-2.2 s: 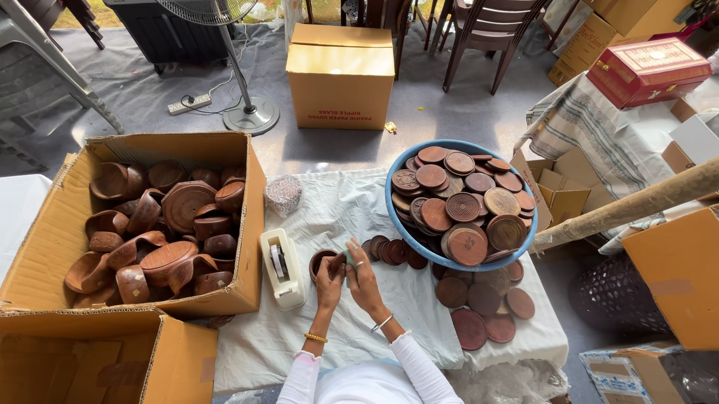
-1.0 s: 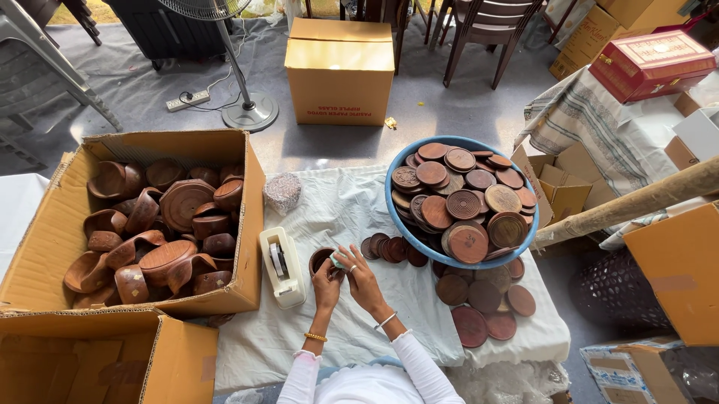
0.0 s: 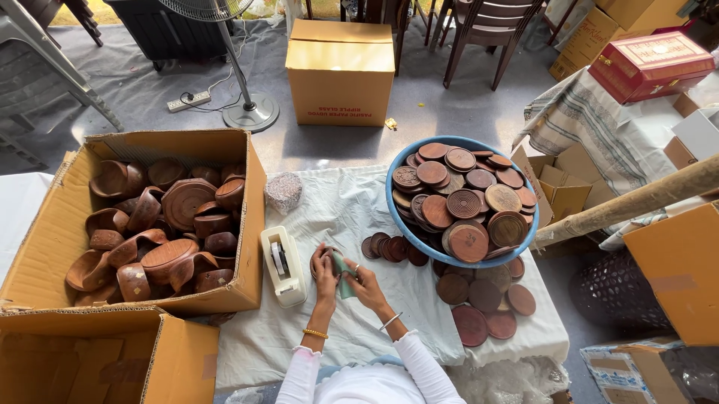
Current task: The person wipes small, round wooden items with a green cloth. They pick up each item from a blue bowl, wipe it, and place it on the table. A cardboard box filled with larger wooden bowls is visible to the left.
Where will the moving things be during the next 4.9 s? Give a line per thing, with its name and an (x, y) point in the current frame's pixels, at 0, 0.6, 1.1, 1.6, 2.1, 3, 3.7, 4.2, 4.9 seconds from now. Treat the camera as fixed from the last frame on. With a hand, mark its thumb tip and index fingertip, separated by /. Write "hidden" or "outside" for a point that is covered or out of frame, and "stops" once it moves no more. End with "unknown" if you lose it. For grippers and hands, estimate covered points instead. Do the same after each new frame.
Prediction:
green cloth: (344, 277) (335, 271) (335, 267) (342, 277) (346, 280) (349, 287) (366, 279) (357, 292) (354, 276)
round wooden coaster: (328, 261) (335, 258) (339, 257) (340, 257) (342, 260) (344, 260) (348, 266) (346, 261) (345, 268)
left hand: (326, 256)/(325, 244) (319, 254)/(343, 247) (324, 253)/(347, 247) (324, 252)/(347, 247) (328, 253)/(350, 249) stops
right hand: (345, 275)/(344, 258) (344, 282)/(331, 266) (340, 277)/(333, 262) (343, 276)/(340, 263) (346, 273)/(343, 258) (342, 276)/(339, 266) (360, 268)/(358, 257) (350, 279)/(346, 271) (354, 264)/(352, 253)

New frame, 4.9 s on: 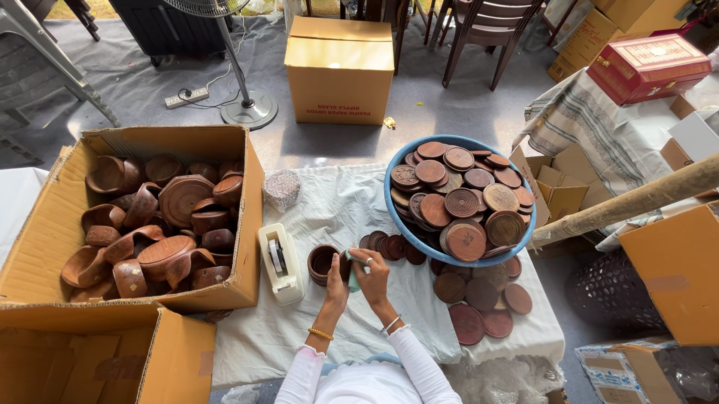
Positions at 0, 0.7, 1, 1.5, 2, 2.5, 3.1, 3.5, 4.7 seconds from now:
green cloth: (353, 273) (349, 287) (353, 273) (353, 271) (341, 281) (345, 272) (350, 275) (349, 273) (343, 281)
right hand: (353, 261)/(351, 250) (348, 274)/(344, 264) (351, 265)/(348, 254) (351, 262)/(349, 252) (343, 268)/(339, 259) (347, 265)/(342, 255) (350, 266)/(347, 256) (348, 266)/(345, 256) (345, 269)/(342, 260)

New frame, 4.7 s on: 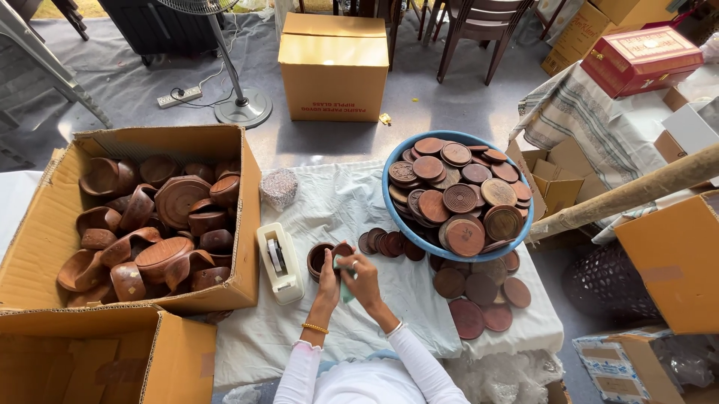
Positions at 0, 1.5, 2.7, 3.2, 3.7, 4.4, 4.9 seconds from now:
green cloth: (343, 279) (350, 266) (379, 279) (380, 285) (385, 274) (361, 258) (355, 286)
round wooden coaster: (342, 252) (343, 259) (323, 255) stops
round wooden coaster: (375, 238) (375, 238) (375, 238) (375, 238) (375, 238) (370, 231) (351, 249)
left hand: (326, 249)/(347, 242) (331, 250)/(350, 242) (323, 248)/(323, 239) (324, 256)/(321, 247) (326, 262)/(325, 253) (343, 274)/(348, 271) (329, 250)/(340, 244)
right hand: (344, 267)/(341, 259) (352, 261)/(347, 253) (375, 267)/(376, 261) (374, 273)/(375, 268) (383, 262)/(385, 254) (363, 245)/(376, 221) (345, 276)/(349, 241)

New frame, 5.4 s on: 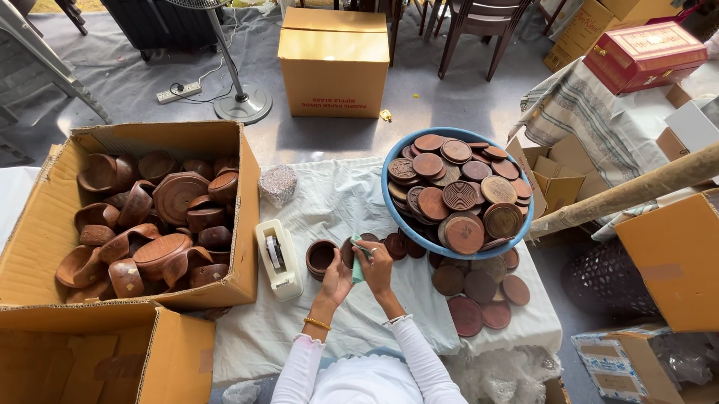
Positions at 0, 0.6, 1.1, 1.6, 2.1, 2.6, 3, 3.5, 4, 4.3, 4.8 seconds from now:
green cloth: (357, 263) (337, 253) (339, 254) (339, 250) (335, 253) (340, 250) (342, 248) (348, 244) (348, 245) (338, 250) (340, 261)
left hand: (335, 248)/(353, 242) (322, 244)/(351, 240) (324, 246)/(352, 240) (323, 243)/(346, 231) (319, 242)/(342, 232) (327, 243)/(352, 238) (329, 245)/(349, 235) (331, 247)/(346, 235) (331, 247)/(341, 232) (326, 246)/(341, 233) (318, 244)/(329, 229)
right hand: (354, 248)/(358, 239) (348, 261)/(338, 244) (348, 262)/(336, 250) (351, 259)/(336, 243) (347, 268)/(332, 253) (352, 263)/(336, 246) (353, 261)/(339, 243) (354, 256)/(348, 235) (355, 256)/(350, 237) (347, 260)/(336, 244) (349, 272)/(340, 256)

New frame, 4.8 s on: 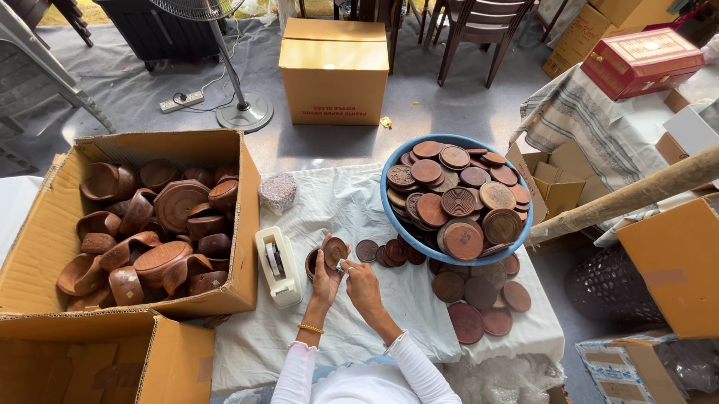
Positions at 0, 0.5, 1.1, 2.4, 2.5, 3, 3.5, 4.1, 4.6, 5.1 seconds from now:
green cloth: (342, 266) (342, 249) (339, 255) (339, 261) (340, 255) (352, 250) (355, 253) (345, 261) (342, 265) (357, 248)
round wooden coaster: (335, 252) (340, 256) (342, 250) (335, 248) (339, 251) (334, 252) (337, 254) (342, 251) (336, 251) (347, 260)
left hand: (319, 249)/(330, 234) (327, 252)/(339, 237) (325, 250)/(338, 236) (316, 248)/(331, 233) (323, 252)/(337, 238) (315, 250)/(334, 239) (319, 253)/(340, 242) (325, 253)/(345, 245) (319, 251)/(333, 237) (349, 260)/(352, 252)
right hand: (350, 277)/(342, 261) (352, 261)/(343, 243) (339, 270)/(331, 255) (342, 271)/(331, 261) (340, 269)/(330, 256) (354, 263)/(343, 251) (355, 266)/(346, 255) (344, 275)/(335, 263) (347, 275)/(338, 258) (361, 259)/(355, 240)

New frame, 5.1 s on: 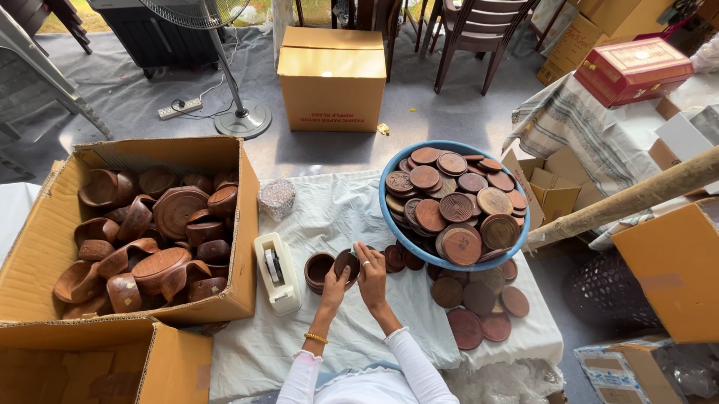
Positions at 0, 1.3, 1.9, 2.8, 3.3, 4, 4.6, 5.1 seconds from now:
green cloth: (356, 254) (353, 270) (342, 258) stops
left hand: (348, 265)/(351, 258) (346, 269)/(342, 262) (342, 269)/(341, 261) (340, 272)/(340, 264) stops
right hand: (360, 265)/(354, 246) (354, 263)/(348, 247) (351, 266)/(342, 246) (346, 269)/(332, 252) (346, 271)/(332, 254) (351, 273)/(335, 258) (346, 270)/(333, 255) (343, 270)/(336, 254)

